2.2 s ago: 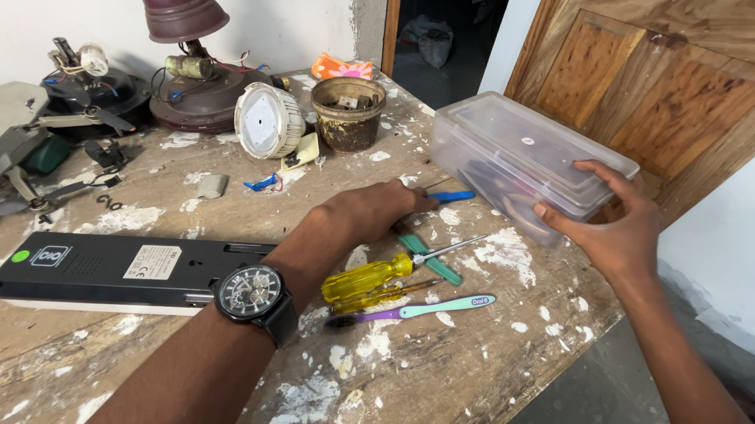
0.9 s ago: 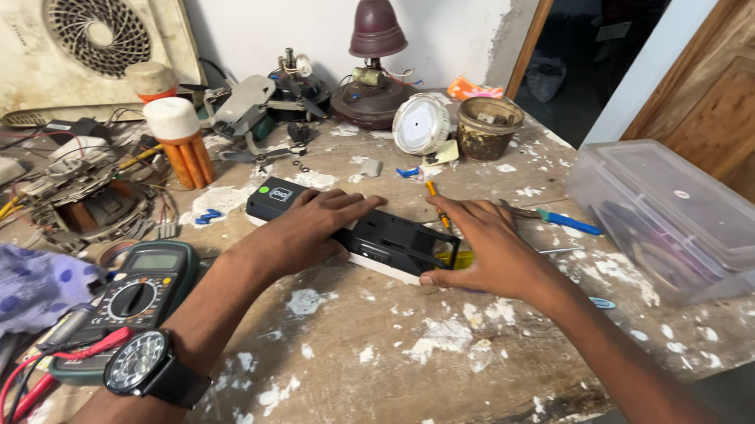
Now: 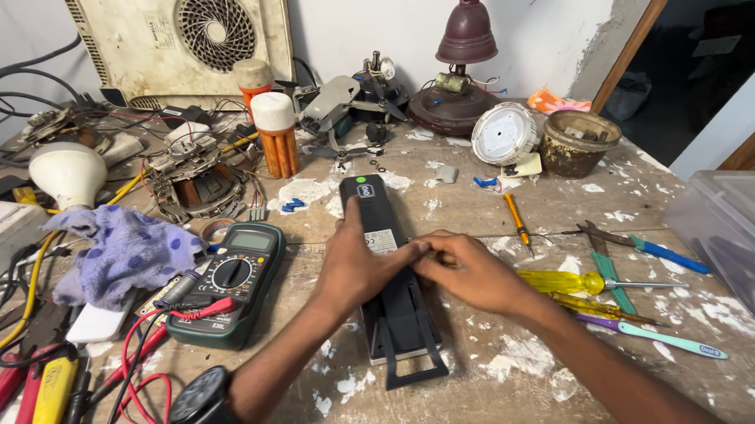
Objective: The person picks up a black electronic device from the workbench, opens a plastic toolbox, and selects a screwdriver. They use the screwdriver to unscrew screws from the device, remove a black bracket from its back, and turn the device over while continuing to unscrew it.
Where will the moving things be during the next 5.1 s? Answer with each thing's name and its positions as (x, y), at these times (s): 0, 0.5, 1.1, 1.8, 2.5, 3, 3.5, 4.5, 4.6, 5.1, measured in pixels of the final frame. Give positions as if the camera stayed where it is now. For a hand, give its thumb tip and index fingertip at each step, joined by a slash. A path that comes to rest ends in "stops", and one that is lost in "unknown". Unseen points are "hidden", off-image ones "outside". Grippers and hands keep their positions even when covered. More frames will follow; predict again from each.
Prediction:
black rectangular electronic device: (387, 269) (404, 274) (415, 261) (417, 264) (408, 259) (411, 255) stops
small amber tester screwdriver: (596, 309) (596, 309) (596, 309) (591, 308) (586, 308) (598, 308) (567, 253) (634, 308) (631, 309) (617, 298)
purple and mint toothbrush: (643, 333) (643, 333) (643, 333) (643, 333) (643, 333) (643, 333) (643, 333) (632, 321) (633, 321) (618, 309)
left hand: (422, 249)/(349, 197) (430, 298)/(425, 200) (409, 317)/(473, 218) (411, 322)/(476, 241) (401, 265)/(466, 261) (421, 269)/(454, 255) (507, 303)/(491, 277) (568, 342)/(548, 331) (577, 352)/(542, 330) (485, 273)/(483, 262)
right hand: (412, 266)/(401, 254) (481, 261)/(465, 183) (517, 297)/(491, 226) (498, 335)/(504, 261) (595, 317)/(585, 296) (615, 327)/(601, 298) (580, 269)/(584, 248) (653, 323)/(629, 299) (647, 322)/(626, 293) (592, 275)/(589, 266)

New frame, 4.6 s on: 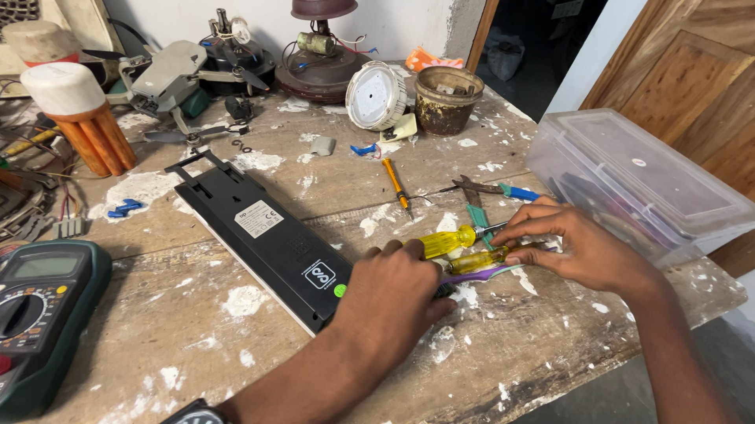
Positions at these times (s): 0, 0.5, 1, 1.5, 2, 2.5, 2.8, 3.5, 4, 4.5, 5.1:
orange precision screwdriver: (396, 185) (396, 185) (397, 187) (384, 160) (305, 243) (306, 262) (314, 264) (321, 268) (309, 269) stops
small amber tester screwdriver: (486, 259) (464, 257) stops
purple and mint toothbrush: (484, 273) (459, 271) stops
left hand: (449, 311)/(417, 296) (344, 251)/(344, 238) (318, 246)/(320, 236) (313, 245)/(316, 238) (306, 254)/(306, 238) (307, 249)/(314, 237) (308, 246)/(313, 239) (307, 246)/(312, 237) (308, 247)/(313, 236) (306, 247)/(311, 240) (305, 244)/(309, 242)
right hand: (512, 266)/(494, 241) (459, 230)/(458, 222) (386, 188)/(413, 187) (385, 159)/(374, 160) (310, 256)/(298, 250) (307, 282)/(306, 268) (310, 293)/(312, 273) (320, 297)/(318, 284) (312, 302)/(291, 237) (309, 294)/(287, 240) (311, 286)/(293, 245)

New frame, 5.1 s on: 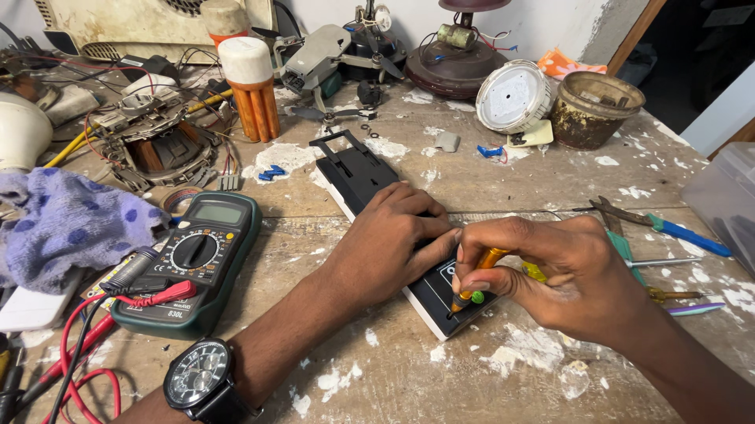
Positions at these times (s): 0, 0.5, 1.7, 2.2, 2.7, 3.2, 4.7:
right hand: (471, 287)/(461, 242) (476, 284)/(453, 243) (470, 314)/(455, 252) (484, 285)/(457, 249) (478, 287)/(461, 241) (450, 307)/(451, 225) (478, 312)/(522, 252)

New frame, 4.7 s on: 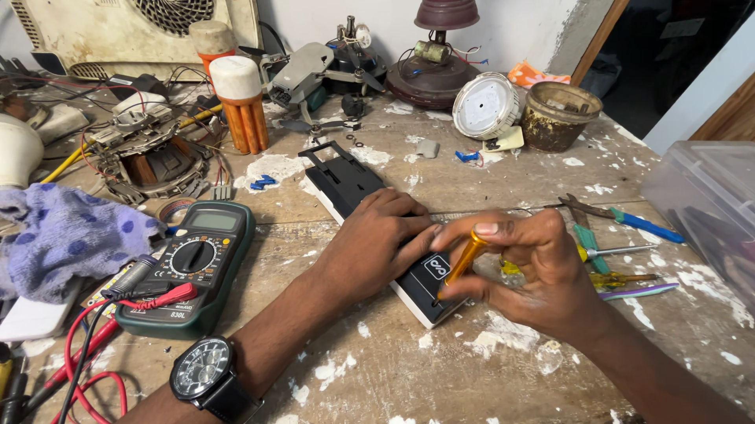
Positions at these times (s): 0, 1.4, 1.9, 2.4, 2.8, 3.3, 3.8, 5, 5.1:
left hand: (433, 237)/(433, 230) (421, 269)/(426, 230) (437, 312)/(440, 276) (424, 279)/(437, 260) (421, 290)/(434, 268) (419, 290)/(429, 272) stops
right hand: (458, 296)/(492, 238) (456, 286)/(494, 230) (454, 281)/(490, 228) (461, 278)/(490, 236) (464, 274)/(490, 231) (459, 275)/(478, 228) (454, 276)/(478, 227) (470, 278)/(494, 236) (474, 291)/(503, 244)

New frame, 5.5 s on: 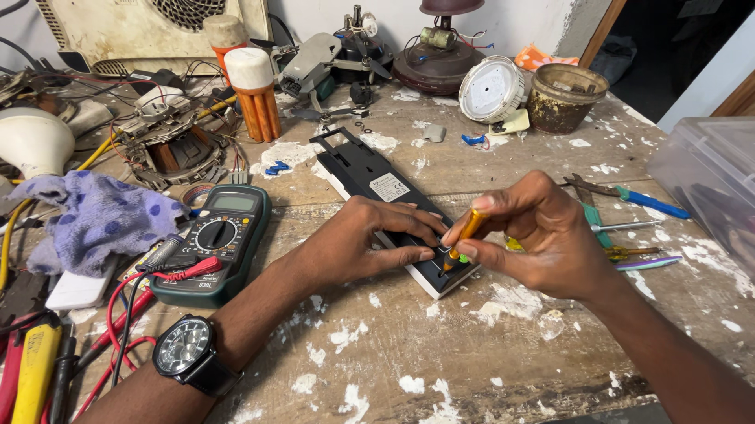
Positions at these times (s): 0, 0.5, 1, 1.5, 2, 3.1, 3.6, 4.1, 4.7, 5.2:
right hand: (472, 253)/(486, 213) (471, 244)/(488, 206) (465, 248)/(480, 206) (461, 248)/(477, 204) (463, 243)/(480, 199) (462, 251)/(468, 205) (462, 249)/(468, 202) (464, 246)/(474, 204) (465, 247)/(476, 200) (476, 230)/(494, 187)

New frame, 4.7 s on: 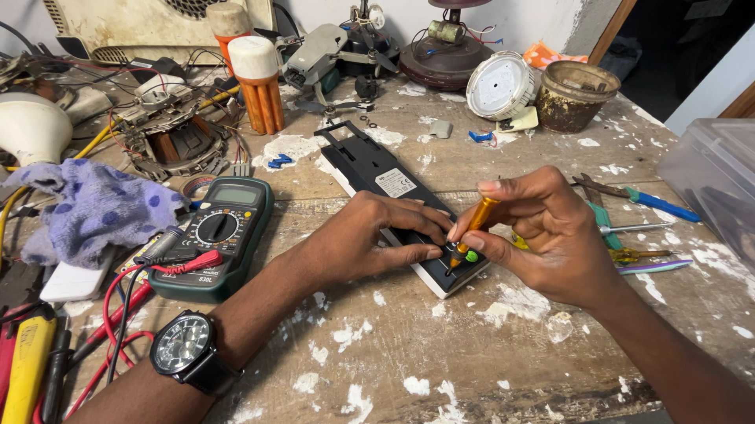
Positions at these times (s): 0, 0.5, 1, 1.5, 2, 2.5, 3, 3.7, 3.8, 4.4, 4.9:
black rectangular electronic device: (400, 205) (399, 205) (401, 207) (400, 227) (399, 227) (412, 220) (421, 203) stops
orange precision screwdriver: (473, 227) (485, 226) (494, 207) (460, 238) (438, 228) (461, 205) (471, 189) (435, 190) (435, 191) (417, 212) (417, 211)
left hand: (432, 256)/(444, 239) (429, 261)/(444, 240) (423, 292)/(429, 185) (420, 261)/(425, 177) (397, 195)/(383, 176) (388, 282)/(412, 198) (385, 269)/(406, 178) (374, 282)/(403, 189) stops
right hand: (476, 246)/(489, 197) (489, 229)/(510, 184) (492, 232)/(476, 216) (451, 297)/(443, 273) (423, 313)/(403, 239) (439, 258)/(434, 210) (469, 188)/(453, 158) (434, 191)/(428, 184) (434, 191)/(429, 181) (415, 216)/(411, 204) (414, 215)/(409, 205)

